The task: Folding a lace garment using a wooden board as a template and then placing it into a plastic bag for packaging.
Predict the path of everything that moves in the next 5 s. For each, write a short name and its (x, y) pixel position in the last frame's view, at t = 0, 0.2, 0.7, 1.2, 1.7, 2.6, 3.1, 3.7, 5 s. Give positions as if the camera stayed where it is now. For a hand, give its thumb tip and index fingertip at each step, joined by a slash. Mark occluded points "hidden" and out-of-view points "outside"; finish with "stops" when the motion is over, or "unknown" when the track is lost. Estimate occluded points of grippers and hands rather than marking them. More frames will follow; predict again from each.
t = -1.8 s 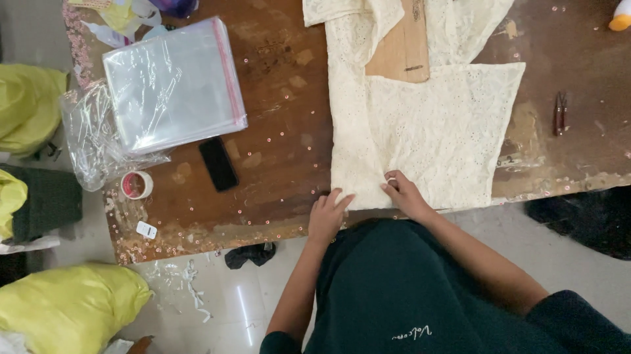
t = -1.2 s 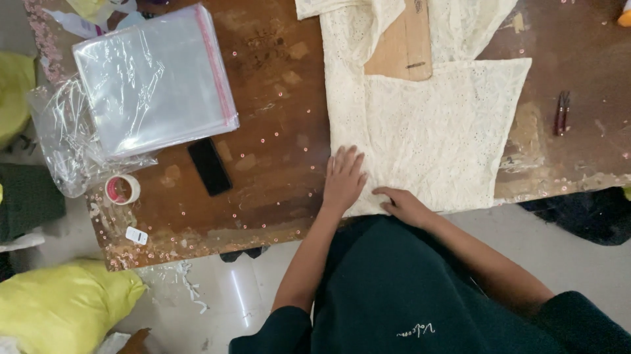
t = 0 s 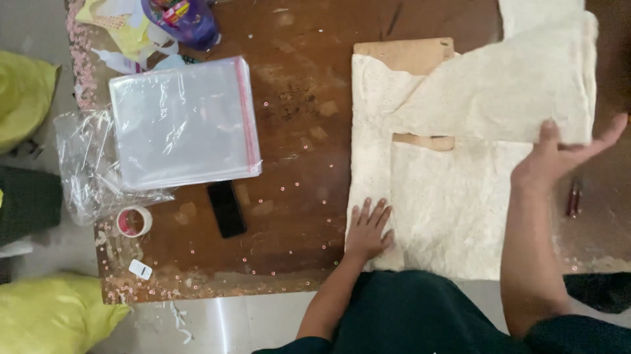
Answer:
cream lace garment: (449, 162) (447, 190) (449, 209) (444, 205) (445, 205) (447, 181) (440, 200) (430, 201) (413, 190)
left hand: (392, 231)/(389, 206) (394, 237)/(392, 211) (397, 264)/(396, 244) (374, 251)/(369, 238) (366, 183)/(361, 165) (381, 89)/(383, 71) (399, 171)/(397, 149) (394, 218)/(383, 194) (462, 263)/(469, 246)
right hand: (540, 123)/(610, 120) (548, 190)/(553, 193) (443, 242)/(444, 241) (423, 256)/(421, 255) (412, 268)/(405, 252) (394, 253)/(391, 243) (381, 275)/(370, 254) (503, 222)/(518, 213) (492, 206)/(490, 196)

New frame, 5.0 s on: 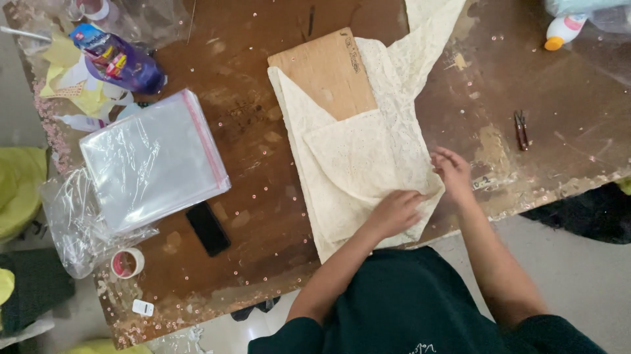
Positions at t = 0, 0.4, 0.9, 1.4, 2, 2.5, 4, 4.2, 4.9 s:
cream lace garment: (365, 162) (363, 158) (343, 161) (343, 164) (339, 158) (344, 158) (344, 167) (343, 169) (343, 161)
left hand: (423, 216)/(426, 198) (433, 209)/(427, 203) (372, 241)/(365, 241) (380, 242)/(374, 243) (372, 255)/(375, 240) (379, 239)/(374, 232) (267, 189)/(257, 194) (250, 166)/(236, 162) (240, 200)/(226, 196)
right hand: (438, 157)/(436, 149) (425, 80)/(434, 82) (321, 140)/(321, 117) (397, 197)/(396, 182) (374, 231)/(367, 214) (372, 213)/(365, 196) (369, 212)/(364, 197) (369, 213)/(363, 197) (382, 153)/(393, 131)

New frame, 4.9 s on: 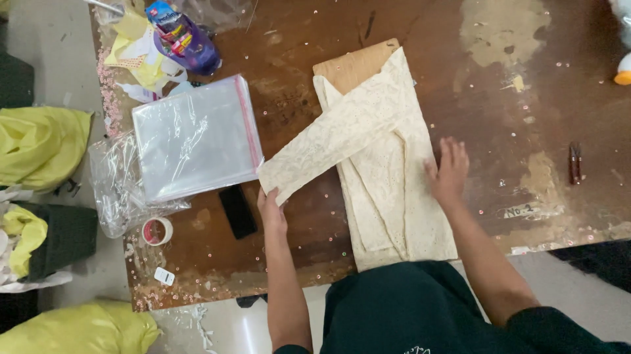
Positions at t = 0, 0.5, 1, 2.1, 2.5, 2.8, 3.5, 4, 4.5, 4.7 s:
cream lace garment: (383, 165) (375, 154) (371, 150) (380, 167) (380, 167) (380, 148) (361, 108) (401, 130) (382, 193) (379, 193)
square wooden board: (355, 69) (355, 69) (355, 69) (355, 69) (355, 69) (355, 69) (345, 60) (398, 183) (402, 253) (401, 252)
left hand: (279, 186)/(265, 181) (379, 111)/(366, 82) (455, 114)/(449, 97) (353, 230)/(350, 211) (341, 222)/(354, 206) (336, 186)/(339, 180) (324, 115)/(316, 118) (320, 181)/(319, 174) (346, 233)/(334, 227) (347, 234)/(338, 229)
right hand: (426, 162)/(441, 142) (363, 160)/(371, 145) (375, 149)/(379, 133) (416, 218)/(413, 196) (434, 194)/(419, 171) (411, 160)/(406, 152) (395, 101)/(410, 102) (428, 126)/(424, 113) (404, 211)/(413, 191) (418, 193)/(418, 182)

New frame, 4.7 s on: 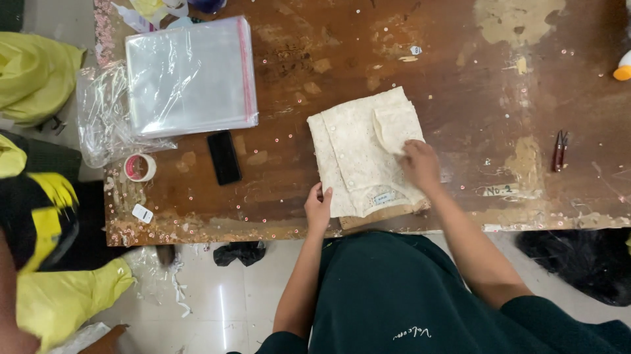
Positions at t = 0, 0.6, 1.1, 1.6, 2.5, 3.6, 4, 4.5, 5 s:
cream lace garment: (367, 154) (372, 156) (368, 158) (368, 154) (374, 155) (378, 150) (361, 164) (356, 166) (355, 171)
square wooden board: (380, 215) (381, 218) (378, 217) (379, 215) (379, 217) (511, 184) (534, 143) stops
left hand: (330, 189)/(322, 184) (329, 188)/(327, 184) (325, 184)/(323, 186) (325, 184)/(325, 187) (336, 186)/(332, 186) (344, 189)/(339, 189) (320, 194)/(319, 196) (318, 184)/(310, 181) (323, 176)/(310, 156)
right hand: (406, 158)/(407, 149) (419, 167)/(423, 162) (415, 163)/(421, 158) (420, 156)/(422, 155) (403, 197)/(397, 190) (555, 228)/(554, 227) (539, 197)/(550, 189) (390, 149)/(409, 145) (382, 163)/(408, 148)

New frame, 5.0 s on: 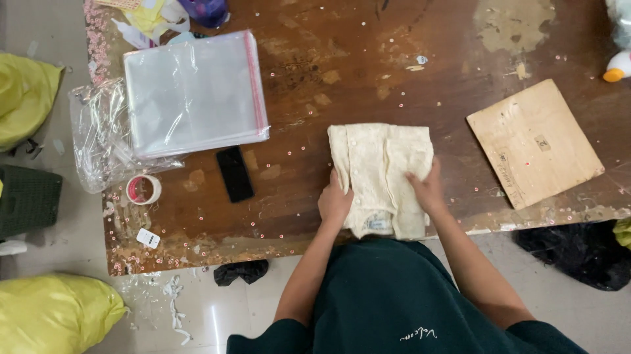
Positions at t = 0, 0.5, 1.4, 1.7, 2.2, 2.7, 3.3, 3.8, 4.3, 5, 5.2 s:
cream lace garment: (382, 180) (390, 165) (386, 161) (401, 173) (459, 207) (485, 232) (435, 223) (412, 195) (403, 183) (419, 180) (419, 185)
clear plastic bag: hidden hidden (196, 86) (258, 99) (367, 158) (376, 158) (389, 146) (368, 126) (380, 127) (409, 163) (410, 170)
left hand: (352, 187)/(335, 168) (401, 199)/(398, 179) (246, 121)/(247, 119) (303, 153)/(302, 156) (377, 219)/(372, 215) (416, 201)/(417, 183) (408, 186)/(422, 184) (419, 203)/(435, 190) (423, 218)/(438, 210) (406, 200)/(405, 197) (354, 179)/(357, 176)
right hand: (408, 171)/(431, 155) (377, 164)/(395, 149) (376, 161)/(391, 155) (395, 171)/(408, 167) (456, 204)/(468, 202) (479, 225)/(491, 224) (431, 226)/(432, 212) (411, 206)/(421, 193) (409, 195)/(415, 174) (410, 177)/(426, 157) (409, 186)/(423, 165)

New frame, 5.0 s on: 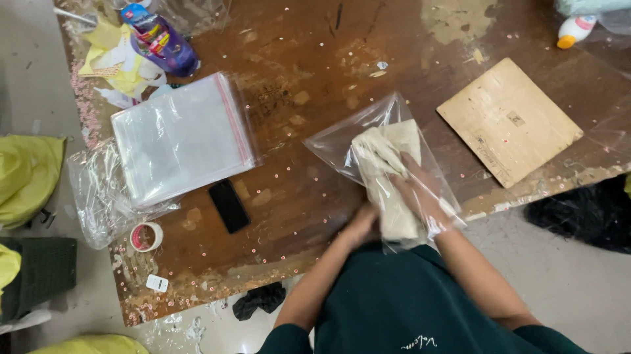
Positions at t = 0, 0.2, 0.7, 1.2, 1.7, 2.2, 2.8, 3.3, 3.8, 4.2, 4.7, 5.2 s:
cream lace garment: (396, 180) (398, 185) (394, 177) (384, 171) (390, 173) (384, 176) (382, 170) (369, 159) (360, 150) (367, 144) (355, 141) (357, 148)
clear plastic bag: (385, 165) (388, 172) (387, 171) (382, 165) (385, 165) (382, 168) (381, 167) (371, 161) (362, 154) (370, 151) (358, 147) (360, 154)
left hand: (387, 201)/(389, 199) (337, 191)/(342, 187) (363, 182)/(340, 176) (371, 161)/(358, 143) (371, 163)/(363, 146) (374, 210)/(360, 186) (369, 209)/(343, 195) (351, 201)/(342, 203) (402, 172)/(394, 161) (384, 225)/(353, 193) (340, 210)/(343, 186) (352, 217)/(341, 196)
right hand: (387, 178)/(398, 157) (388, 187)/(398, 165) (375, 179)/(392, 153) (384, 185)/(392, 158) (366, 243)/(355, 220) (410, 199)/(431, 179) (378, 212)/(375, 193) (364, 235)/(354, 221) (407, 189)/(399, 184) (403, 213)/(405, 205) (390, 198)/(404, 182) (390, 214)/(394, 203)

